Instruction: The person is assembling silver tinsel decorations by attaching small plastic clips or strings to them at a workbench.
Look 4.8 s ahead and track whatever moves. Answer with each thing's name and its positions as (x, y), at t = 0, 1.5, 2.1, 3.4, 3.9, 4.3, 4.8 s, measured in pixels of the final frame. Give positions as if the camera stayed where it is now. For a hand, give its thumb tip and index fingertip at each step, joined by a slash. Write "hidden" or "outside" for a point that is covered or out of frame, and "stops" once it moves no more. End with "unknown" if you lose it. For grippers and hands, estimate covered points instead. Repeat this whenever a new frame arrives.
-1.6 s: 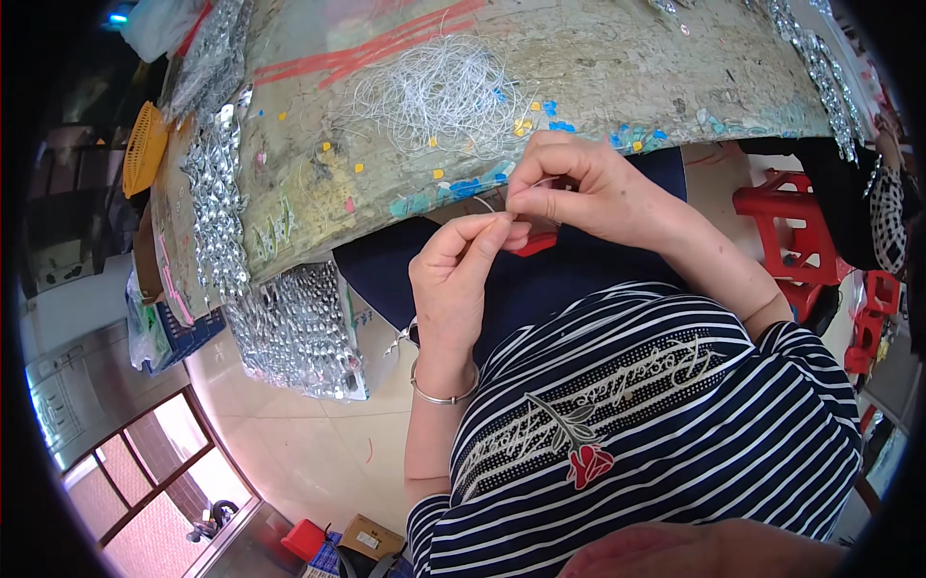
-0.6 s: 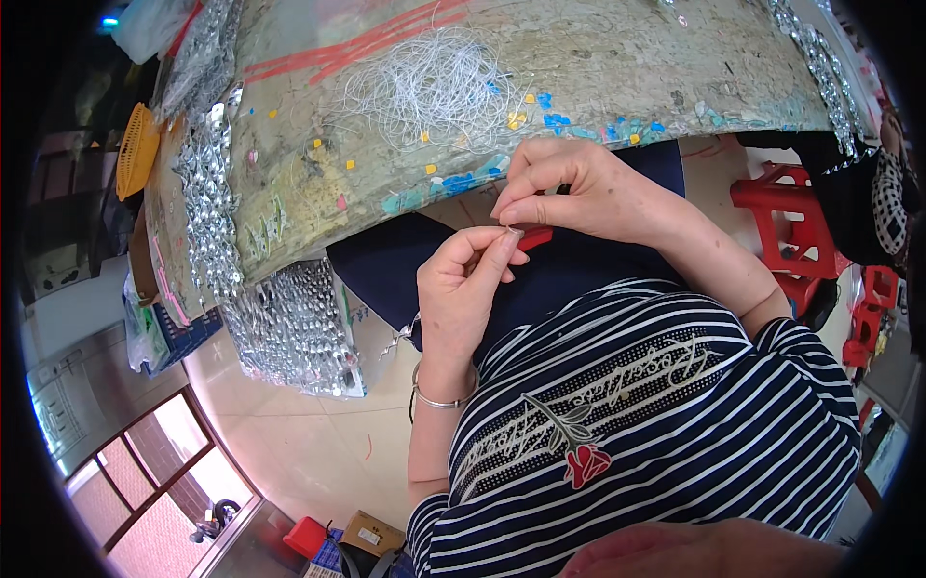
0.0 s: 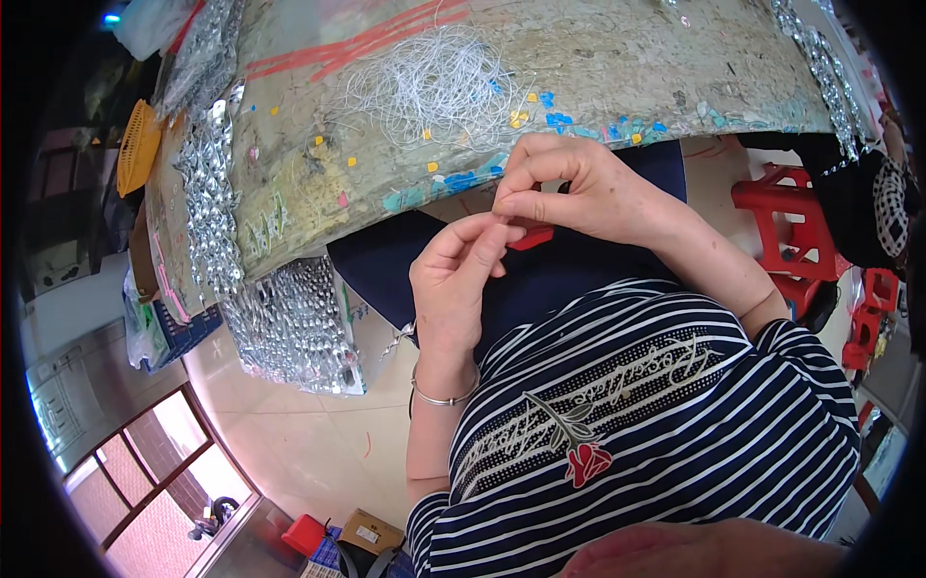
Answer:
thin silver string: (505, 220) (499, 217) (496, 218) (486, 219) (485, 218) (492, 223) (481, 222)
left hand: (497, 230)/(502, 217) (494, 238)/(493, 225) (492, 237)/(490, 226) (485, 236)/(494, 228) (485, 235)/(486, 226) stops
right hand: (512, 213)/(507, 210) (515, 211)/(510, 213) (514, 213)/(504, 213) (521, 247)/(505, 239) (512, 229)/(515, 224) (493, 221)/(497, 220) (501, 204)/(496, 205)

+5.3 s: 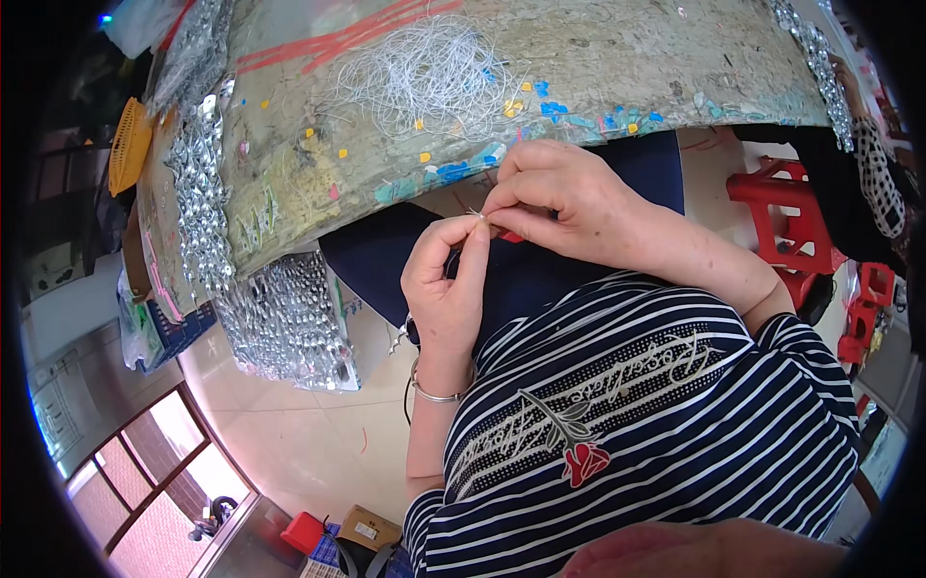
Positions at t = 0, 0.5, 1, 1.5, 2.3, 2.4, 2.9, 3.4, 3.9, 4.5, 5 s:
twisted silver tinsel strip: (404, 328) (405, 326) (402, 330) (396, 338) (397, 329) (405, 332) (446, 243) (160, 220) (192, 174) hidden hidden
thin silver string: (477, 214) (485, 218) (486, 217) (489, 218) (516, 224) (523, 207) (535, 132) hidden hidden hidden hidden
thin silver string: hidden hidden hidden hidden hidden hidden hidden hidden (458, 19) outside (484, 141)
left hand: (482, 232)/(482, 227) (489, 229)/(486, 224) (484, 230)/(484, 222) (489, 230)/(489, 220) (505, 256)/(509, 243) (505, 267)/(505, 244) (420, 316)/(418, 305) (200, 275)/(186, 259) (207, 268)/(184, 246) (294, 245)/(286, 227) (482, 152)/(466, 109)
right hand: (503, 220)/(506, 214) (506, 221)/(512, 216) (499, 224)/(503, 219) (493, 209)/(495, 213) (521, 169)/(524, 172) (532, 124)/(534, 130) (570, 47)/(565, 55) (542, 104)/(533, 114) (480, 21)/(471, 14) outside (515, 137)/(515, 127)

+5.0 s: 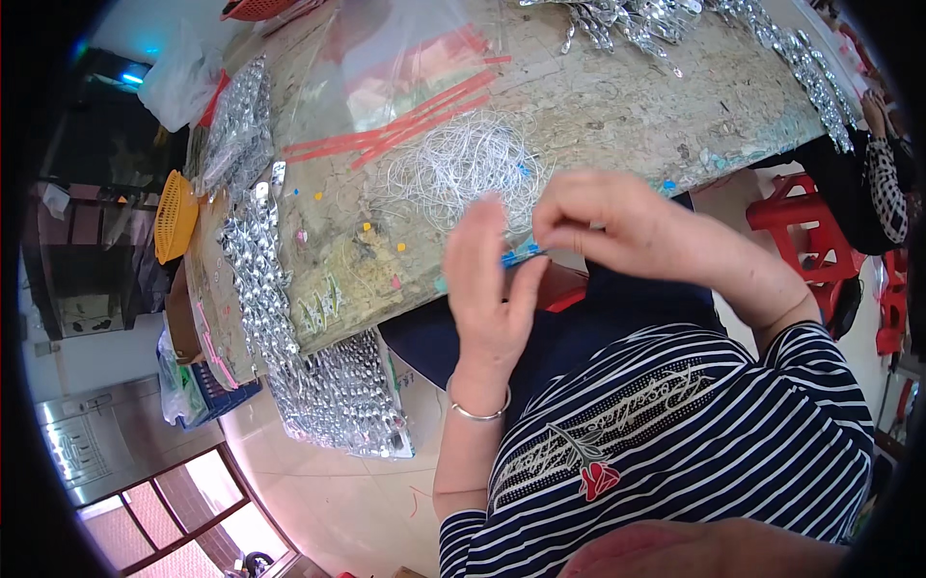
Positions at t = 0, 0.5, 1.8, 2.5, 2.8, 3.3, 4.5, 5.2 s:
thin silver string: (530, 243) (573, 237) (538, 311) (561, 333) (545, 334) (512, 253) stops
twisted silver tinsel strip: hidden hidden (625, 31) (468, 264) (439, 311) (493, 266) (489, 282) (490, 282)
left hand: (527, 247)/(511, 214) (487, 313)/(485, 297) (527, 317)/(532, 311) (396, 274)/(370, 246) (349, 287)/(321, 260) (505, 282)/(482, 242) (503, 299)/(487, 271) (507, 303)/(487, 279)
right hand: (554, 237)/(553, 229) (656, 175)/(655, 175) (631, 48)/(633, 50) (587, 310)/(587, 308) (574, 305)/(575, 310) (545, 244)/(537, 244) (542, 255)/(544, 255) (545, 253)/(545, 250)

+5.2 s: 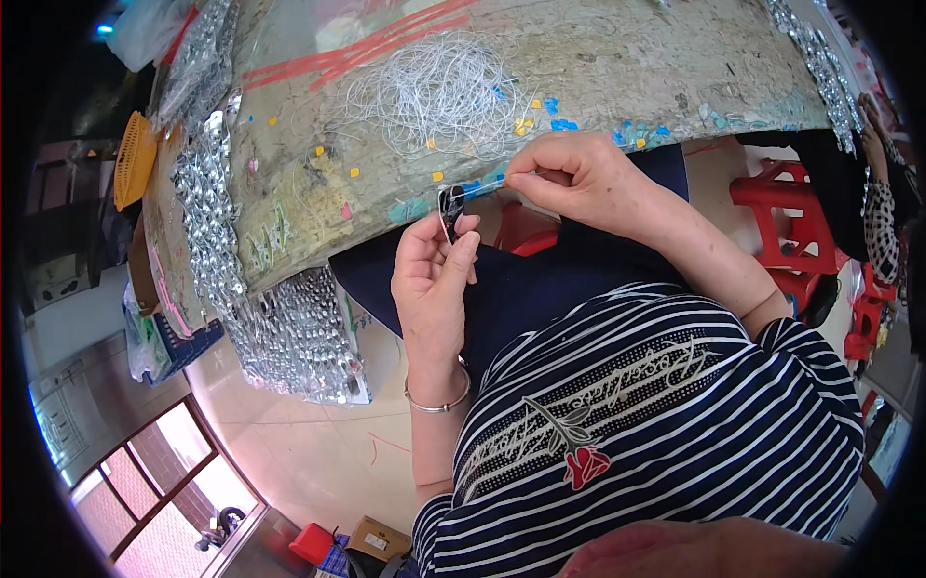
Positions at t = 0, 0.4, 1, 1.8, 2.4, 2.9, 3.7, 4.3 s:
thin silver string: (488, 184) (488, 183) (488, 200) (488, 215) (485, 228) (506, 223) (519, 216) (513, 235)
twisted silver tinsel strip: (451, 214) (457, 216) (480, 220) (491, 242) (501, 268) (438, 294) (403, 334) (409, 335)
left hand: (469, 238)/(449, 211) (476, 241)/(453, 214) (495, 243)/(478, 207) (498, 259)/(491, 225) (498, 252)/(502, 241) (439, 275)/(440, 266) (500, 252)/(504, 244) (510, 247)/(515, 237)
right hand: (518, 184)/(518, 182) (519, 185)/(518, 182) (505, 204)/(508, 202) (506, 222)/(509, 219) (502, 234)/(501, 234) (580, 173)/(579, 173) (545, 183)/(546, 182) (521, 227)/(509, 223)

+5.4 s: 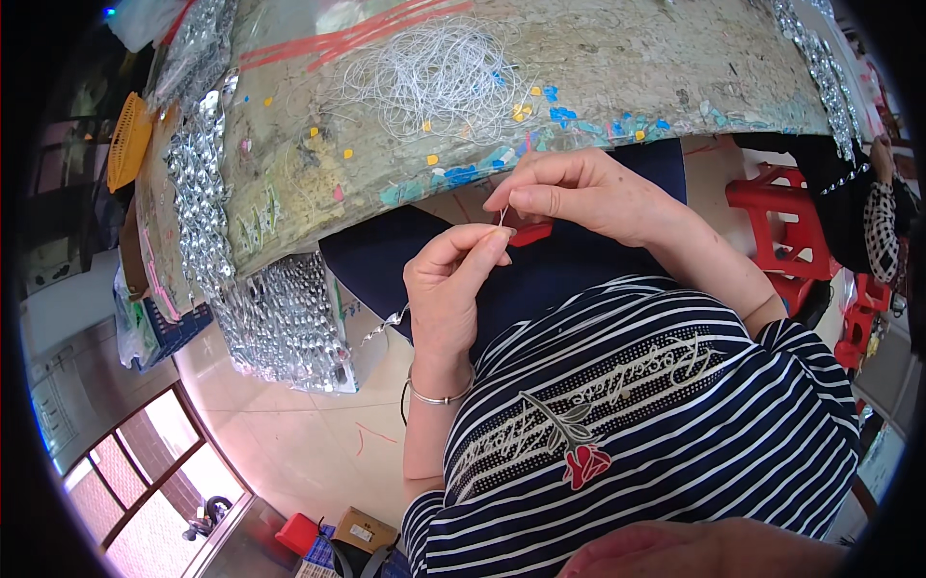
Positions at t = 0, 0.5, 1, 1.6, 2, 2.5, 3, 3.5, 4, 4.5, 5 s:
thin silver string: (503, 215) (504, 224) (506, 222) (509, 219) (520, 203) (482, 211) (494, 223) (482, 223) (484, 222) stops
twisted silver tinsel strip: (394, 319) (394, 320) (394, 320) (392, 322) (391, 322) (403, 339) stops
right hand: (517, 195)/(494, 206) (512, 214)/(506, 225) (512, 203)/(501, 216) (525, 200)/(531, 193) (545, 177)/(542, 201) (513, 248)/(507, 236) (501, 217)/(506, 216) (498, 209)/(489, 205) (508, 226)/(511, 219) (505, 229)/(507, 225) (505, 227)/(503, 221)

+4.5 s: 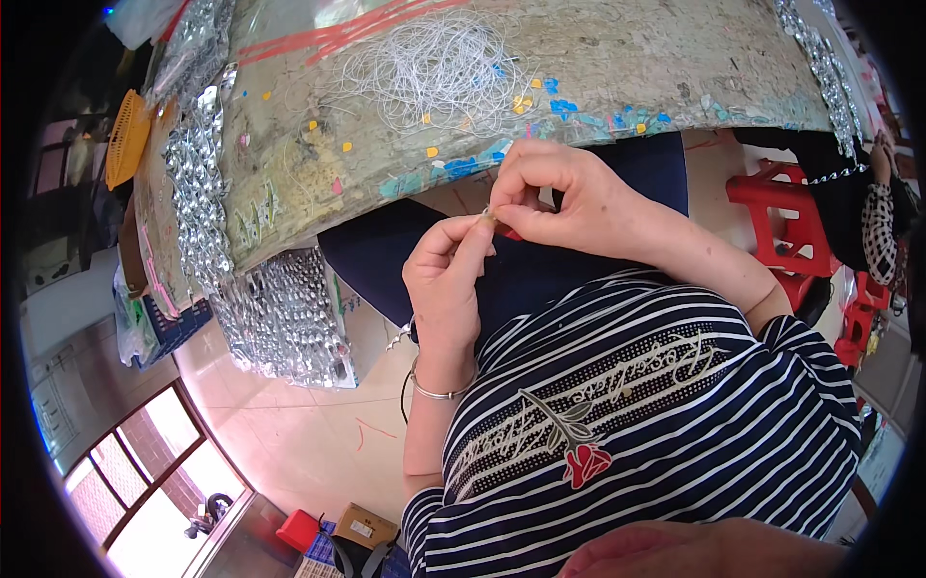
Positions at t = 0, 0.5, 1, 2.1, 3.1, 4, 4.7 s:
thin silver string: (488, 212) (490, 215) (499, 215) (536, 116) hidden hidden hidden
twisted silver tinsel strip: (404, 332) (403, 329) (404, 323) (437, 230) (205, 155) hidden hidden
twisted silver tinsel strip: hidden hidden hidden hidden outside (368, 189) (326, 270)
left hand: (484, 225)/(487, 218) (493, 230)/(490, 223) (497, 233)/(495, 225) (416, 299)/(421, 289) (227, 239)/(200, 225) (312, 140)/(284, 118) (330, 261)/(318, 240)
right hand: (506, 221)/(508, 216) (505, 219)/(503, 213) (500, 196)/(496, 206) (600, 40)/(591, 48) outside (477, 261)/(475, 247) (289, 148)/(282, 139)

